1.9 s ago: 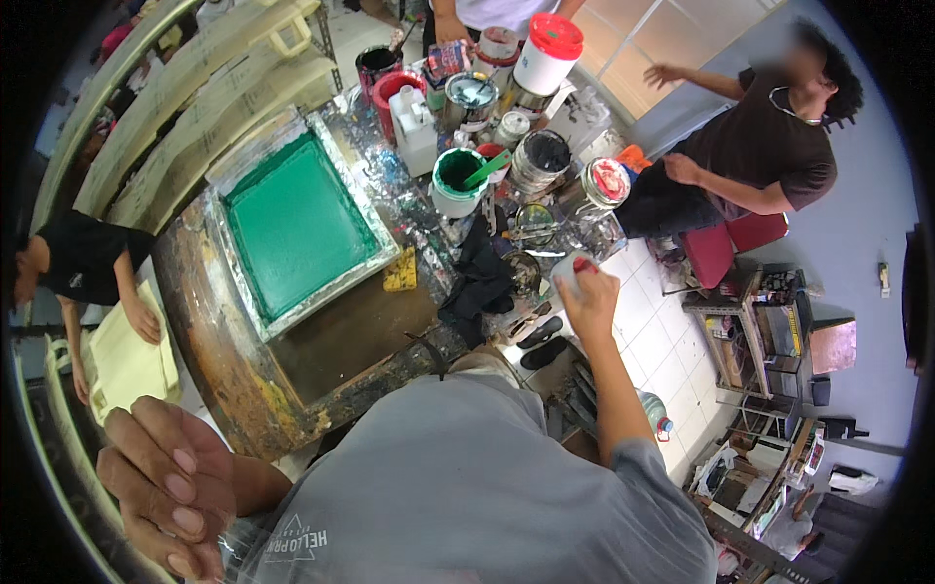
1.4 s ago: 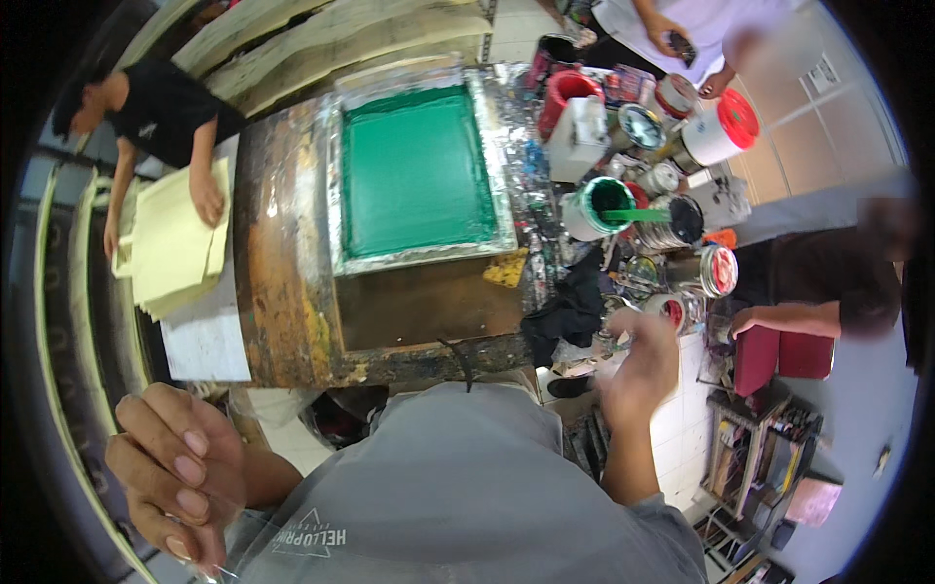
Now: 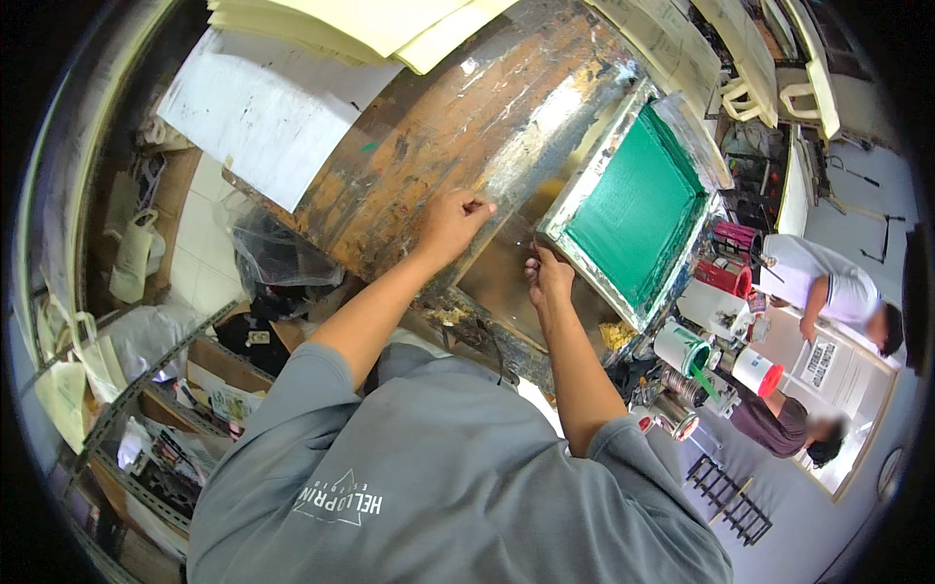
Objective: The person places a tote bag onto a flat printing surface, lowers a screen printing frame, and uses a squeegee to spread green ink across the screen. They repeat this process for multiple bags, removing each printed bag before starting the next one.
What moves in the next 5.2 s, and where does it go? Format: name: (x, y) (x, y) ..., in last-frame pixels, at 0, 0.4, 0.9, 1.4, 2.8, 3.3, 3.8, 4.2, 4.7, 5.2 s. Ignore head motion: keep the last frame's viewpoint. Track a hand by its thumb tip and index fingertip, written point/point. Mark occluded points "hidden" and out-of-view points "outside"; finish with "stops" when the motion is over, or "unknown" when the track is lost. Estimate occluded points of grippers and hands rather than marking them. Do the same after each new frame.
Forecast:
screen printing frame with green ink: (634, 207) (634, 207) (634, 207) (634, 207) (634, 207) (634, 207) (627, 206) (622, 208) (610, 189) (603, 172)
strip of clear tape: (507, 234) (525, 231) (533, 228) (536, 224) hidden hidden hidden hidden hidden hidden
left hand: (493, 209)/(485, 207) (512, 195)/(505, 191) (516, 194)/(507, 191) (518, 196)/(509, 194) (523, 239)/(522, 190) (524, 252)/(519, 212) (516, 272)/(517, 215) (512, 255)/(501, 202) (521, 207)/(495, 164) (542, 144)/(515, 166)
right hand: (536, 245)/(535, 245) (547, 252)/(543, 253) (555, 259)/(552, 255) (556, 256)/(555, 248) (532, 243)/(532, 241) (535, 246)/(530, 252) (583, 294)/(601, 281) (582, 289)/(594, 276) (595, 305)/(635, 303) (594, 320)/(617, 336)

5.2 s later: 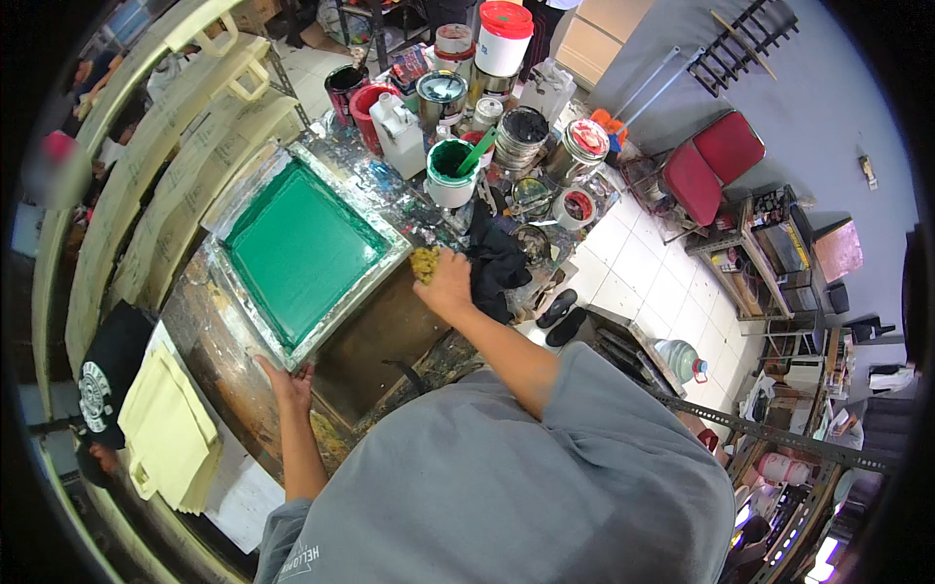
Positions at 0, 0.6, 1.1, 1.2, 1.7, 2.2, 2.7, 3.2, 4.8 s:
screen printing frame with green ink: (304, 251) (314, 253) (313, 255) (312, 259) (305, 250) (253, 212) (236, 169) (230, 179) (225, 177)
wooden squeegee: (241, 187) (241, 187) (242, 193) (247, 198) (291, 238) (207, 212) (182, 176) (183, 179) (171, 174)
cream tote bag: hidden hidden hidden hidden (158, 422) (158, 422) (166, 415) (161, 410) (292, 266)
stained yellow rag: (425, 264) (503, 192) hidden hidden hidden hidden hidden hidden hidden
left hand: (252, 355)/(288, 349) (267, 369)/(306, 355) (274, 374)/(312, 356) (278, 379)/(315, 358) (267, 370)/(309, 349) (194, 334)/(211, 306) (212, 446)/(196, 433) (195, 437)/(185, 425) (386, 276)/(357, 251)
right hand: (416, 284)/(443, 250) (497, 199)/(518, 179) (251, 188)/(232, 172) (260, 192)/(244, 179) (300, 230)/(292, 227) (209, 220)/(221, 192) (169, 192)/(199, 152) (175, 187)/(197, 153) (152, 193)/(181, 157)

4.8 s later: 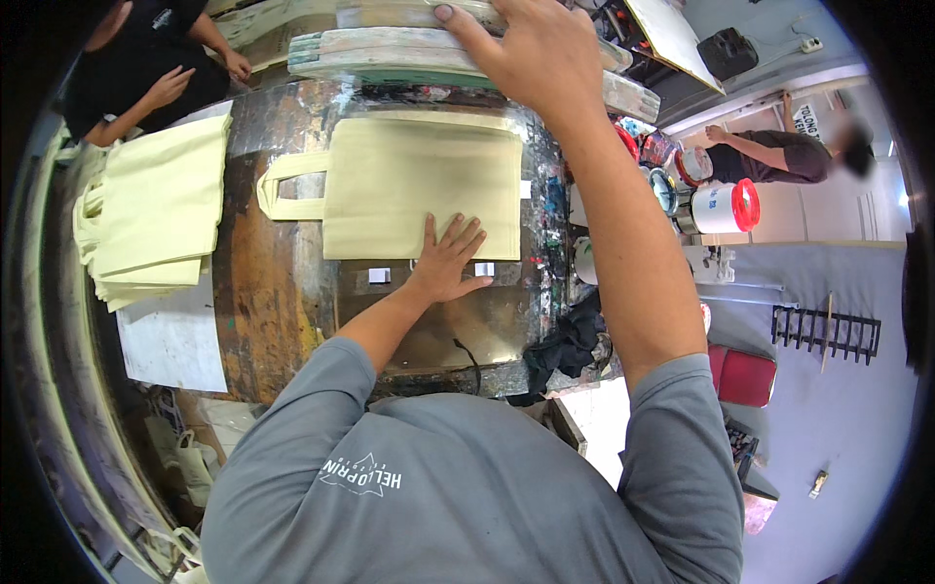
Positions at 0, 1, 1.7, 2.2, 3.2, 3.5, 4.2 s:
left hand: (487, 277)/(482, 232) (520, 238)/(532, 217) (512, 237)/(507, 190) (511, 236)/(517, 193) (519, 241)/(516, 191) (503, 268)/(497, 219) (436, 234)/(423, 206)

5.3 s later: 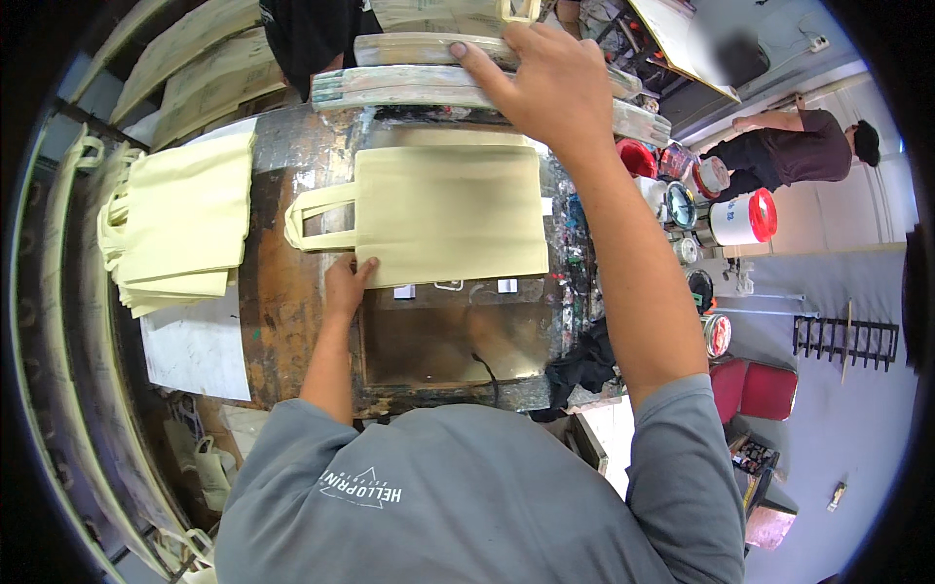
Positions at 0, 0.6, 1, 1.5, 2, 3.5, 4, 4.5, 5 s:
screen printing frame with green ink: (482, 95) (482, 88) (475, 83) (479, 79) (482, 83) (462, 203) (460, 211) stops
wooden squeegee: (494, 55) (503, 43) (500, 39) (494, 31) (501, 33) (474, 202) (462, 112) (462, 108) (458, 174)
cream tote bag: (450, 213) (452, 220) (446, 221) (449, 217) (449, 219) (357, 213) stops
left hand: (372, 264)/(355, 266) (480, 178)/(482, 142) (468, 175)/(462, 146) (458, 203)/(456, 178) (457, 201)/(454, 191) (357, 290)/(398, 305) (446, 128)/(425, 105) (449, 115)/(415, 111) (443, 180)/(410, 172)
right hand: (451, 57)/(507, 49) (459, 28)/(509, 36) (461, 23)/(514, 40) (465, 27)/(524, 46) (465, 23)/(524, 41) (490, 216)/(488, 190) (473, 121)/(466, 110) (496, 131)/(499, 107) (500, 190)/(499, 164)

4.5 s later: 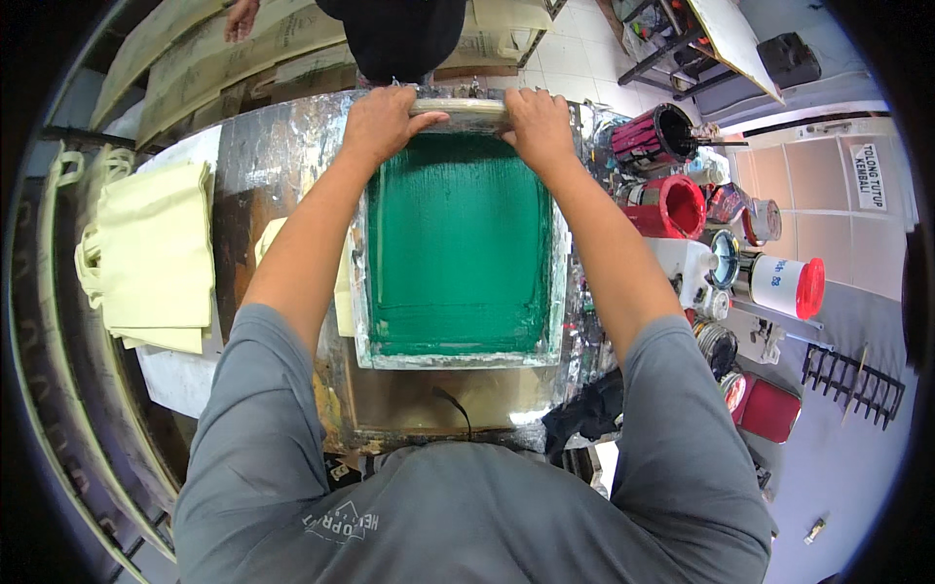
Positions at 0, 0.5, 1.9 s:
wooden squeegee: (462, 109) (454, 201) (459, 355)
left hand: (443, 121)/(400, 113) (435, 211)/(394, 201) (378, 367)/(348, 329)
right hand: (506, 137)/(510, 108) (507, 217)/(507, 188) (483, 375)/(523, 344)

